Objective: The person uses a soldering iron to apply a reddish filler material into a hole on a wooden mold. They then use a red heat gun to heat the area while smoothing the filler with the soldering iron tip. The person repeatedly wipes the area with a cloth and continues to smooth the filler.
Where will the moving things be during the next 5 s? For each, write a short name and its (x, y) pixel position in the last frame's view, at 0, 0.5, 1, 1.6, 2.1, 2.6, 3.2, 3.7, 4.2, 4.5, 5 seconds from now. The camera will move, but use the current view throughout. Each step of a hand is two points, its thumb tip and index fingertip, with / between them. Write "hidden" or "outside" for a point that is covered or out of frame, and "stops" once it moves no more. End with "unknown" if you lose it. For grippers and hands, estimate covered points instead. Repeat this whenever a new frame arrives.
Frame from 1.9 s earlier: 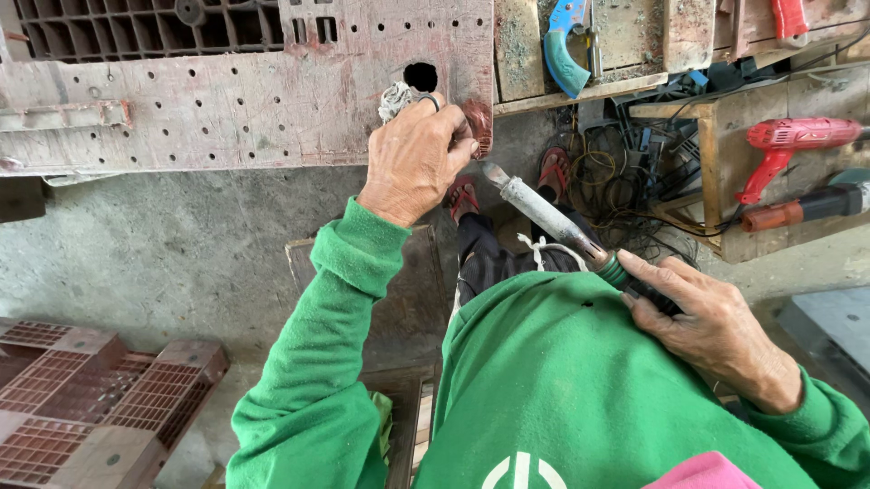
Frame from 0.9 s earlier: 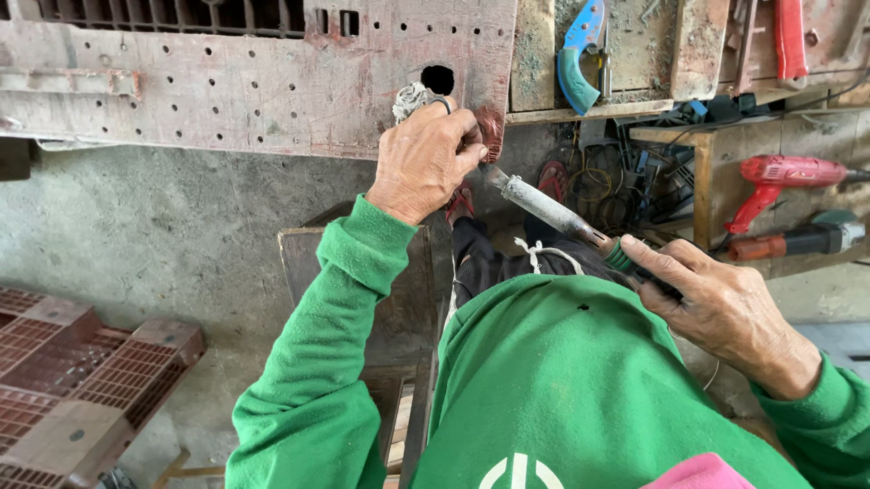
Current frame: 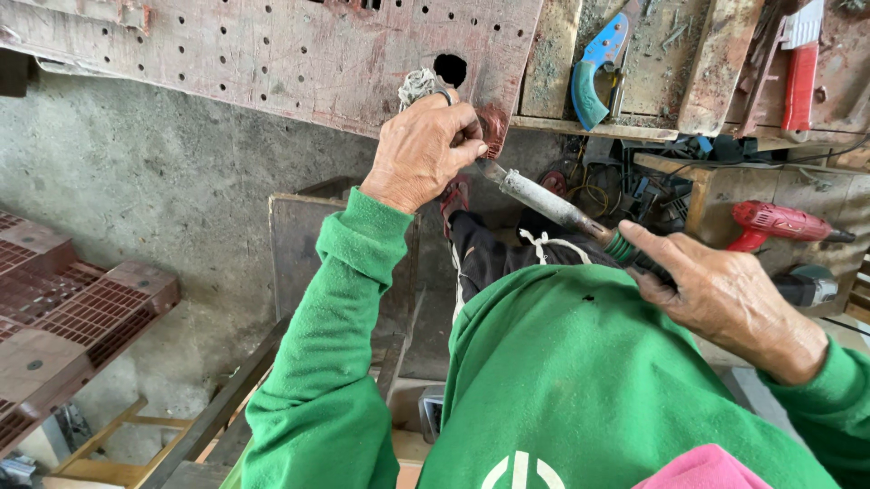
soldering iron with green and black handle: (585, 224) (590, 243) (581, 239) (587, 223) (582, 191) (601, 162) (600, 163) (560, 149) (585, 138) stops
left hand: (482, 148)/(467, 137) (482, 149)/(467, 136) (484, 147)/(467, 137) (437, 131)/(436, 118) (436, 177)/(423, 172) (453, 209)/(439, 188) (444, 189)/(436, 195) (445, 189)/(437, 195) (444, 193)/(441, 198) (448, 192)/(442, 200) (386, 166)/(344, 155)
right hand: (633, 282)/(627, 228) (637, 305)/(632, 254) (628, 299)/(621, 247) (643, 286)/(634, 234) (650, 228)/(631, 191) (692, 174)/(653, 148) (695, 167)/(666, 139) (648, 143)/(600, 118) (670, 122)/(632, 107) (671, 127)/(630, 113) (680, 132)/(637, 111)

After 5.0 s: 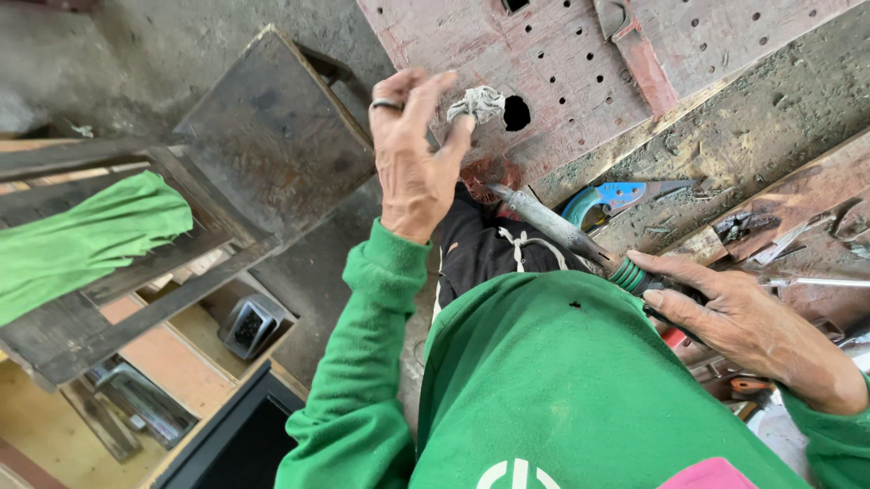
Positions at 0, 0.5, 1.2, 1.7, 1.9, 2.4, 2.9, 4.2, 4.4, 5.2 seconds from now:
soldering iron with green and black handle: (593, 251) (570, 248) (582, 247) (585, 248) (592, 249) (596, 244) (594, 229) (605, 216) (604, 218) (602, 231)
small crumpled white rag: (478, 105) (439, 24) outside stops
left hand: (467, 126)/(449, 83) (433, 31)/(434, 19) (504, 32)/outside (497, 34)/outside (496, 33)/outside (496, 30)/outside (492, 32)/outside (491, 38)/outside stops
right hand: (658, 306)/(641, 266) (618, 302)/(611, 262) (636, 305)/(633, 265) (640, 305)/(638, 263) (649, 300)/(643, 273) (654, 298)/(646, 265) (659, 281)/(644, 246) (685, 242)/(657, 225) (677, 249)/(653, 220) (671, 277)/(650, 234)

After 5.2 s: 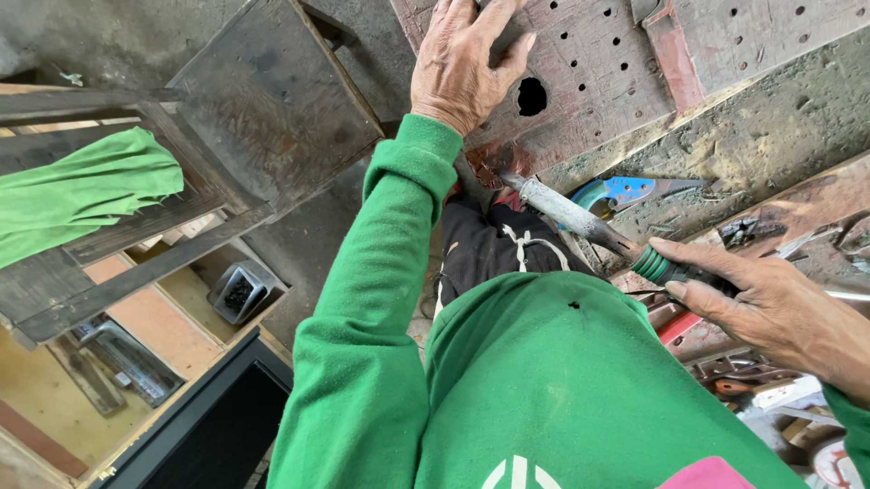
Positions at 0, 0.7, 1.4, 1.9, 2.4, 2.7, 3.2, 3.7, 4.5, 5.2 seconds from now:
soldering iron with green and black handle: (614, 242) (589, 260) (506, 300) (493, 294) (489, 291) (490, 289) (483, 295) (483, 301) (530, 301) (565, 291)
left hand: (529, 35)/outside (539, 26)/outside (587, 65)/(601, 31) (592, 74)/(607, 42) (595, 72)/(613, 39) (596, 77)/(614, 45) (597, 77)/(617, 47) (597, 78)/(617, 48) (593, 74)/(608, 42) (590, 57)/(596, 38)
right hand: (680, 296)/(662, 249) (624, 335)/(631, 284) (490, 377)/(524, 342) (459, 359)/(493, 331) (451, 349)/(491, 325) (450, 346)/(493, 324) (443, 352)/(485, 333) (442, 353)/(478, 325) (505, 368)/(545, 335) (569, 364)/(595, 313)

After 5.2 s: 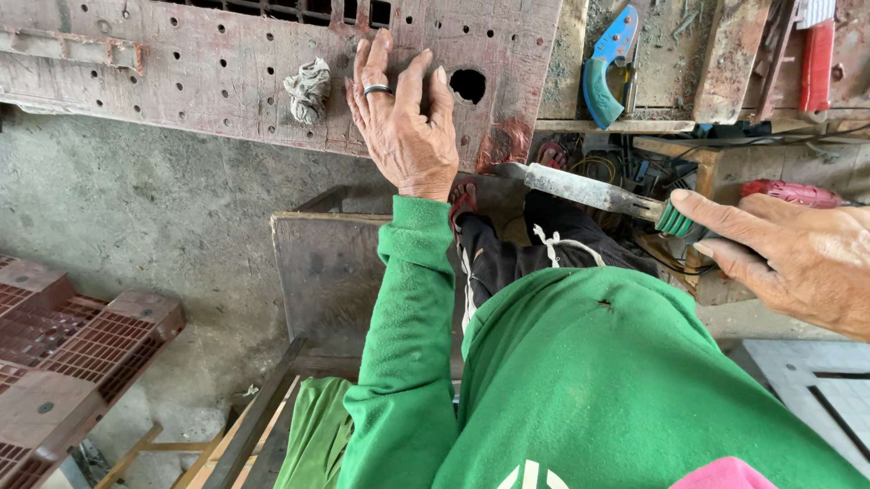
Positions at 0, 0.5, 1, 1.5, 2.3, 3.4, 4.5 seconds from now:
soldering iron with green and black handle: (632, 205) (626, 213) (615, 226) (615, 225) (624, 231) (603, 222) (619, 239)
right hand: (710, 255)/(678, 195) (696, 268)/(669, 204) (668, 290)/(655, 215) (667, 292)/(655, 215) (677, 292)/(662, 220) (650, 287)/(648, 215) (657, 294)/(657, 231)

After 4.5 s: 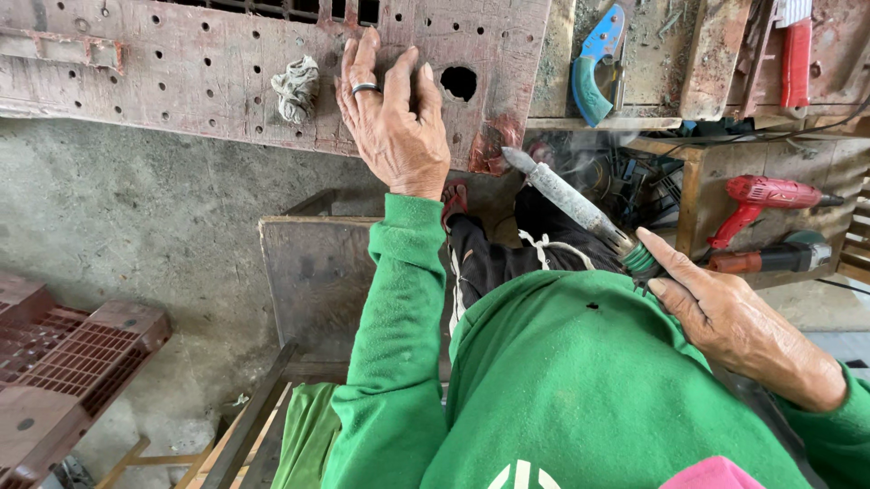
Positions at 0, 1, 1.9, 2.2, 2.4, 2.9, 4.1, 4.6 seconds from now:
soldering iron with green and black handle: (609, 234) (600, 245) (629, 213) (616, 225) (604, 249) (735, 327) (744, 421) (732, 415)
red heat gun: (769, 194) (769, 194) (769, 194) (769, 194) (769, 194) (769, 194) (774, 225) (801, 232)
left hand: (426, 68)/(413, 53) (428, 68)/(416, 53) (431, 65)/(419, 50) (429, 65)/(419, 54) (431, 61)/(424, 45) (436, 25)/(434, 4) (704, 265)/(681, 248) (714, 262)/(707, 254)
right hand: (648, 286)/(645, 225) (637, 301)/(632, 241) (686, 267)/(670, 205) (667, 280)/(656, 228) (642, 304)/(636, 254) (695, 393)/(709, 370) (726, 428)/(712, 424) (723, 426)/(708, 419)

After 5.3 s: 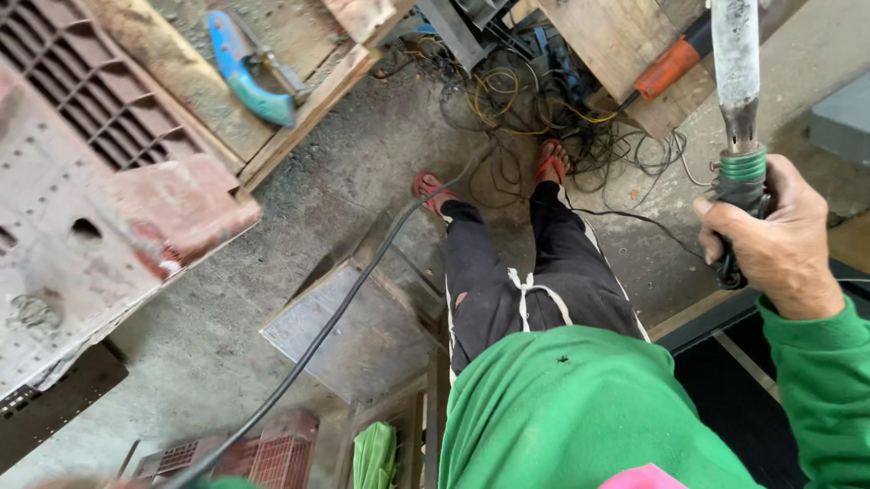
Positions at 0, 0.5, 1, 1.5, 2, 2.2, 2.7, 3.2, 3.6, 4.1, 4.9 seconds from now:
soldering iron with green and black handle: (739, 122) (558, 211) (420, 255) (520, 175) (491, 129) (452, 112) outside outside outside outside outside
left hand: (236, 396)/(232, 370) (231, 485)/(237, 467) outside (309, 487)/(335, 469) (318, 473)/(339, 455) (324, 465)/(327, 439) (322, 462)/(339, 440) (288, 474)/(321, 455) outside/(297, 487) outside/(233, 470) outside/(283, 486)
right hand: (700, 204)/(723, 186) (553, 285)/(566, 260) (456, 309)/(452, 280) (529, 200)/(538, 183) (525, 153)/(530, 136) (488, 139)/(493, 118) (326, 20)/outside (325, 19)/outside (342, 7)/outside outside (333, 15)/outside

